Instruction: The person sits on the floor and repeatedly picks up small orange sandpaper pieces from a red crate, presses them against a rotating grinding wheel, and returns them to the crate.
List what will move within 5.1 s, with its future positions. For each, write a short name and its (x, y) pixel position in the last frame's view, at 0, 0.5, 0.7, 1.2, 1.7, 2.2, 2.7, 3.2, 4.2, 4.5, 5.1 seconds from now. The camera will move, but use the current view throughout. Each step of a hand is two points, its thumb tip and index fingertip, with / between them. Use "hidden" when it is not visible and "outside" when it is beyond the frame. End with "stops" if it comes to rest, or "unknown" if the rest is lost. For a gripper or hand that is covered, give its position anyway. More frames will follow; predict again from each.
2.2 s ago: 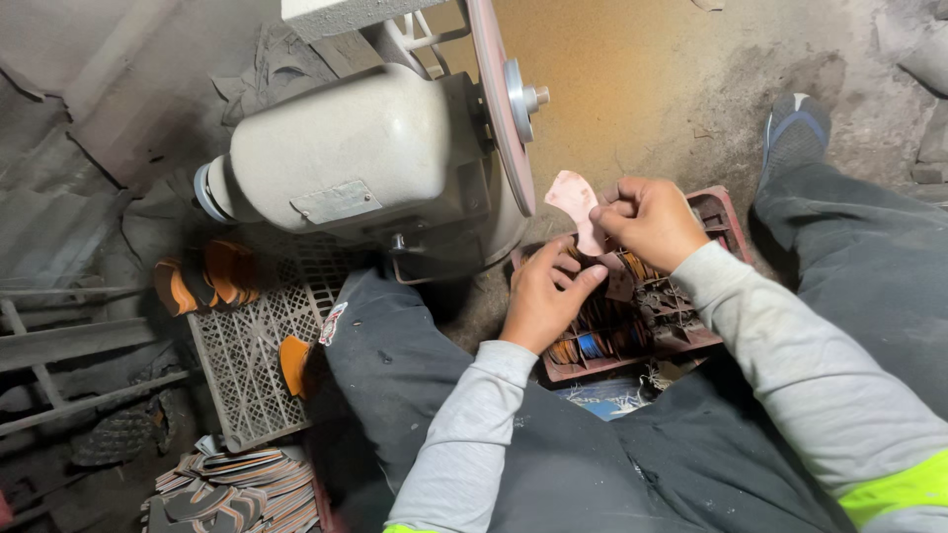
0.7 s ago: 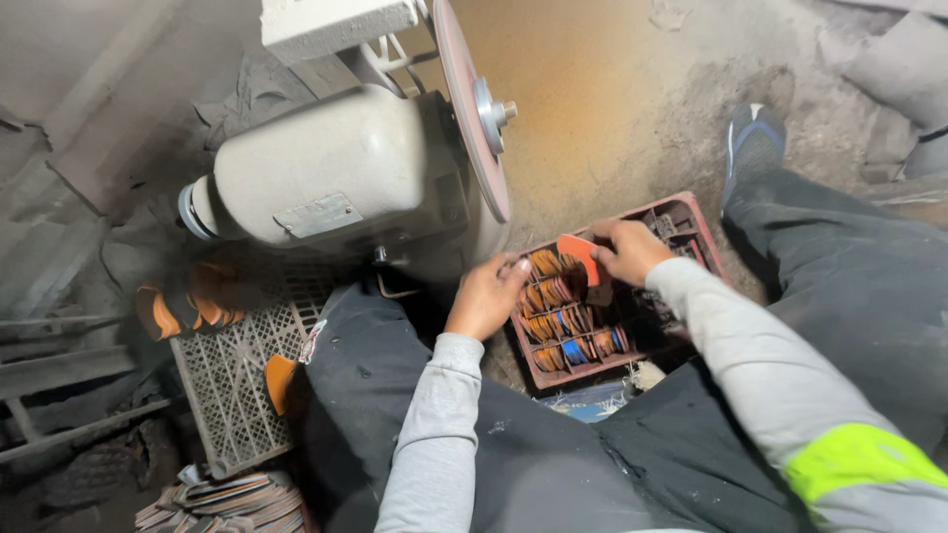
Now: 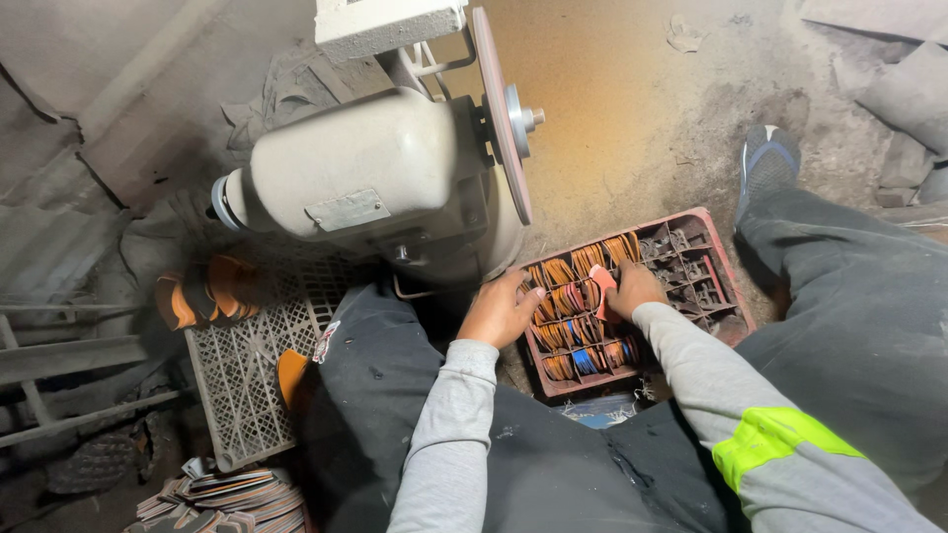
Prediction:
red-orange sandpaper piece with pale back: (603, 287) (602, 281) (598, 286) (542, 322) (269, 364) (281, 372) (288, 365) stops
left hand: (540, 290)/(524, 276) (542, 296)/(527, 281) (542, 298)/(531, 279) (520, 345)/(508, 323) (279, 380)/(268, 383) (287, 386)/(278, 390) (551, 299)/(544, 274) (564, 316)/(553, 295) (566, 320)/(552, 300) stops
right hand: (609, 290)/(624, 274) (599, 291)/(624, 277) (588, 290)/(604, 277) (522, 314)/(527, 310) (541, 376)/(530, 330) (662, 300)/(659, 282) (660, 263)/(665, 262) (637, 273)/(652, 260) (629, 270)/(644, 257) (628, 264)/(645, 260) (638, 273)/(650, 269)

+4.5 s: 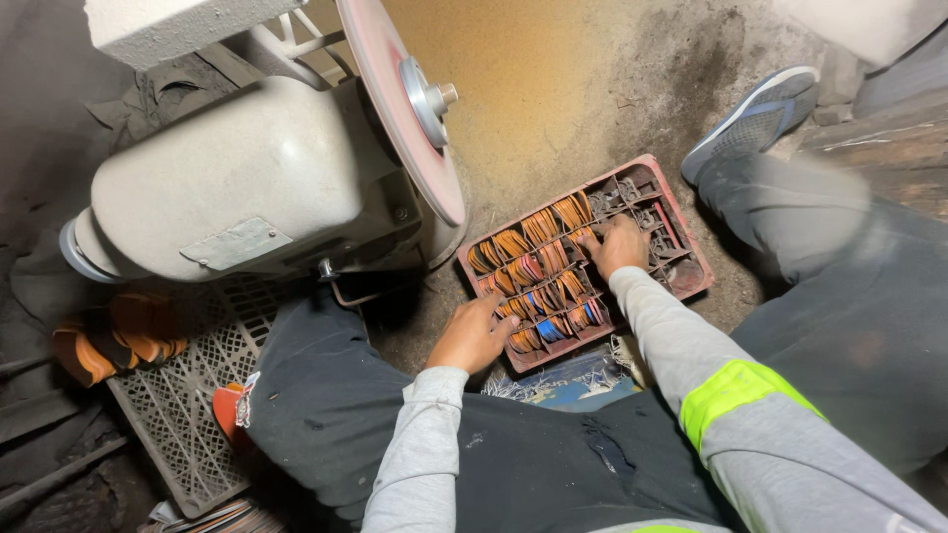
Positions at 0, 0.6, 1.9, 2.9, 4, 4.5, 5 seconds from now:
stack of orange sandpaper pieces: hidden (587, 246) (532, 296) (536, 321) stops
left hand: (515, 319)/(498, 294) (514, 322)/(500, 300) (541, 296)/(528, 259) (554, 319)/(540, 277) (552, 324)/(539, 284) stops

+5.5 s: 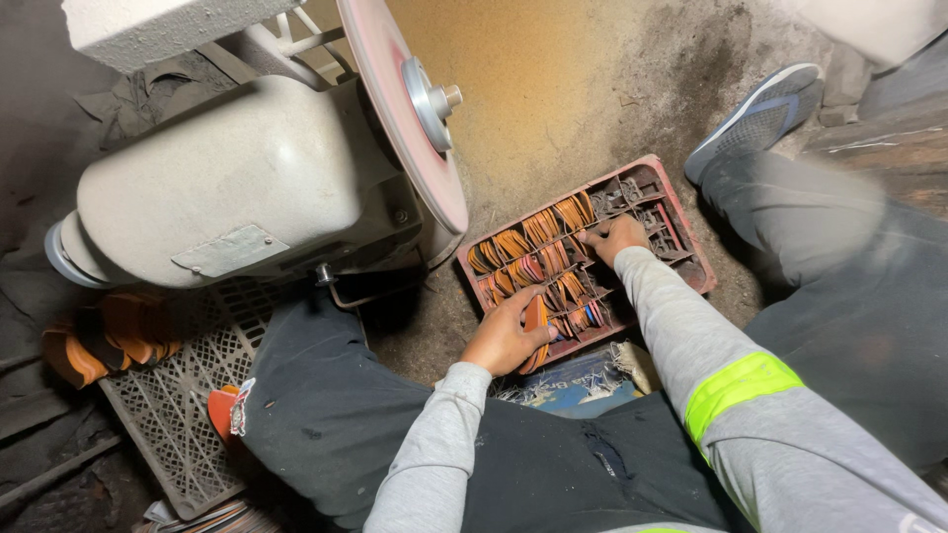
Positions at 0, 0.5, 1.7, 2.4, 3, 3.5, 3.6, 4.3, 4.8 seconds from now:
stack of orange sandpaper pieces: (536, 326) (534, 328) (533, 327) (534, 326) (528, 296) (537, 305) (523, 306) (487, 316) (497, 309)
left hand: (556, 334)/(544, 286) (554, 337)/(543, 287) (551, 340)/(535, 292) (548, 341)/(531, 293) (548, 304)/(531, 253) (528, 293)/(519, 256) (511, 294)/(504, 258) (458, 295)/(462, 258) (468, 283)/(480, 265)
right hand: (579, 236)/(595, 233) (585, 243)/(600, 233) (588, 258)/(593, 233) (587, 253)/(597, 234) (604, 219)/(619, 207) (540, 285)/(551, 289) (531, 302)/(537, 289) (497, 368)/(485, 309) (495, 360)/(516, 316)

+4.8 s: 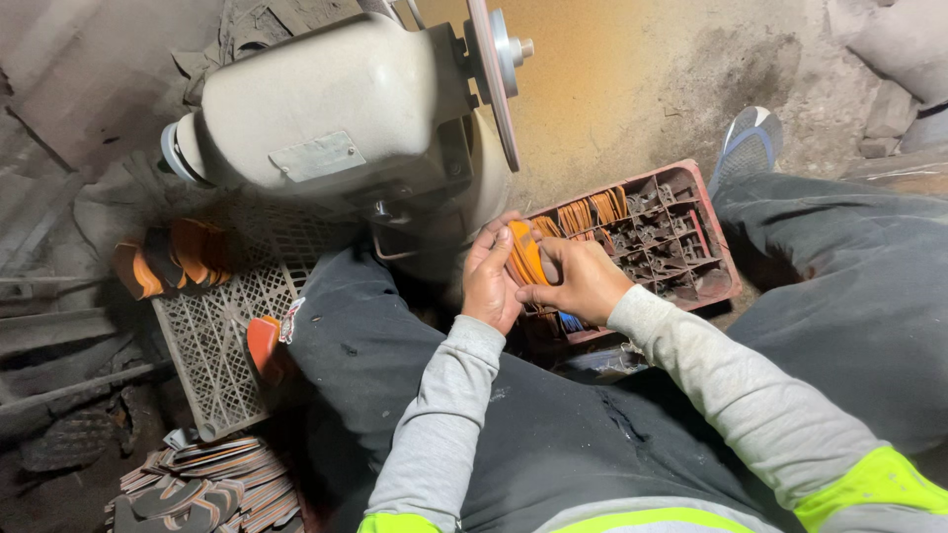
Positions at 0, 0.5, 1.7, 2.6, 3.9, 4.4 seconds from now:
stack of orange sandpaper pieces: (527, 256) (548, 259) (551, 252) (575, 244) (557, 243) (556, 246)
left hand: (503, 231)/(516, 218) (507, 241)/(496, 229) (547, 261)/(539, 248) (600, 256)/(578, 214) (580, 257)/(558, 230) (558, 228)/(555, 216)
right hand: (521, 299)/(543, 265) (550, 285)/(559, 270) (600, 231)/(604, 235) (587, 228)/(609, 215) (600, 226)/(613, 223) (579, 224)/(578, 215)

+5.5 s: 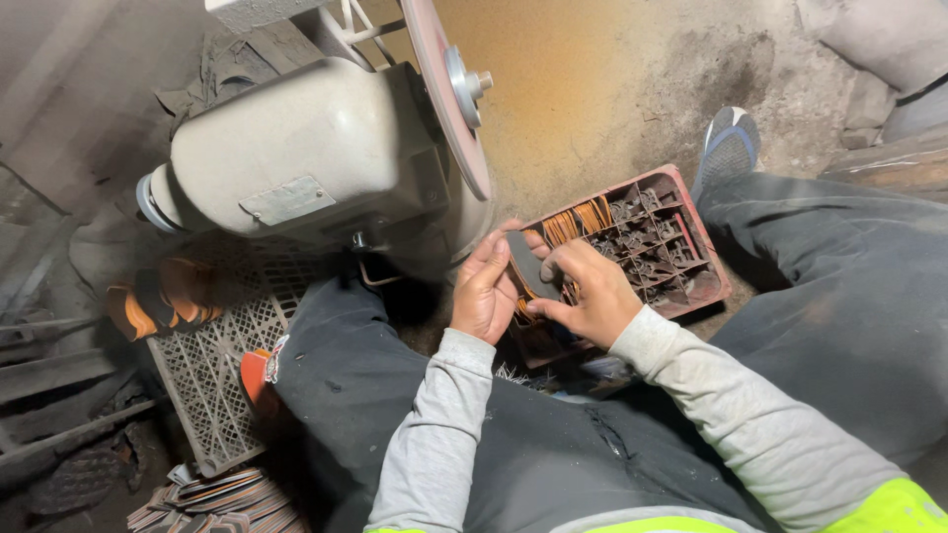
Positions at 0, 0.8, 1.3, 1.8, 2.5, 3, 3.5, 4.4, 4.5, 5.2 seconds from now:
stack of orange sandpaper pieces: (530, 268) (528, 274) (528, 278) (541, 286) stops
orange sandpaper piece with grey back: (532, 265) (528, 269) (528, 273) (525, 241) (501, 185) (512, 209) (496, 176) (496, 175) (495, 171) (534, 219)
left hand: (499, 240)/(516, 220) (504, 242)/(485, 224) (511, 247)/(490, 224) (515, 263)/(499, 235) (527, 226)/(522, 198) (525, 247)/(507, 210) (519, 221)/(515, 196) (514, 222)/(508, 196) (512, 216)/(508, 199) (557, 271)/(542, 245)
right hand: (532, 306)/(552, 272) (550, 292)/(540, 280) (544, 295)/(539, 286) (529, 263)/(536, 230) (527, 210)/(502, 159) (534, 224)/(511, 184) (518, 194)/(496, 158) (525, 204)/(498, 158) (523, 197)/(497, 153) (539, 241)/(528, 206)

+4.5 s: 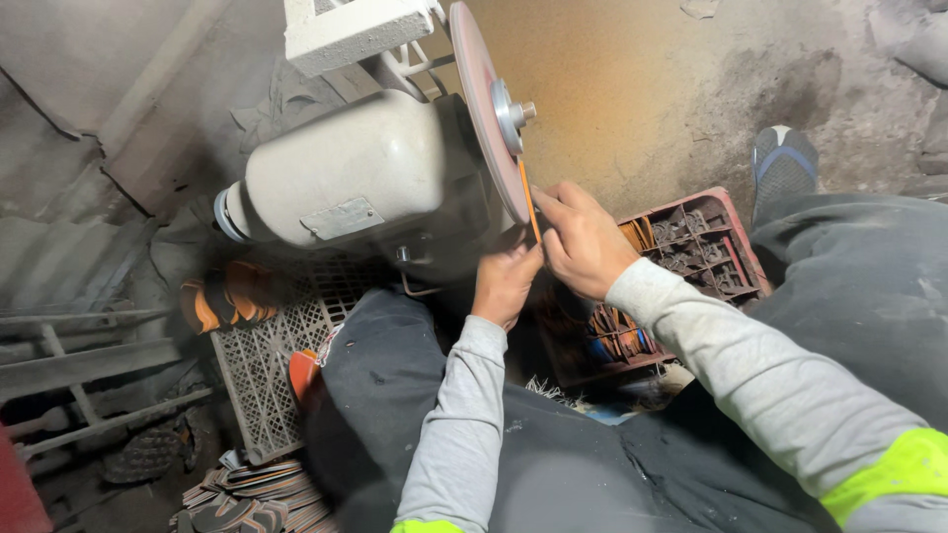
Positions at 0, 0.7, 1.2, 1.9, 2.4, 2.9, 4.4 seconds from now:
orange sandpaper piece with grey back: (529, 203) (565, 251) (557, 223) (527, 209) (530, 200) (550, 235) (527, 199)
left hand: (543, 245)/(541, 227) (585, 302)/(572, 276) (568, 257)/(561, 238) (544, 247)/(550, 233) (536, 238)/(548, 227) (557, 264)/(554, 249) (535, 241)/(547, 238)
right hand: (554, 232)/(531, 188) (568, 273)/(559, 239) (572, 216)/(564, 205) (562, 234)/(533, 201) (554, 225)/(530, 184) (581, 249)/(554, 233) (548, 229)/(521, 186)

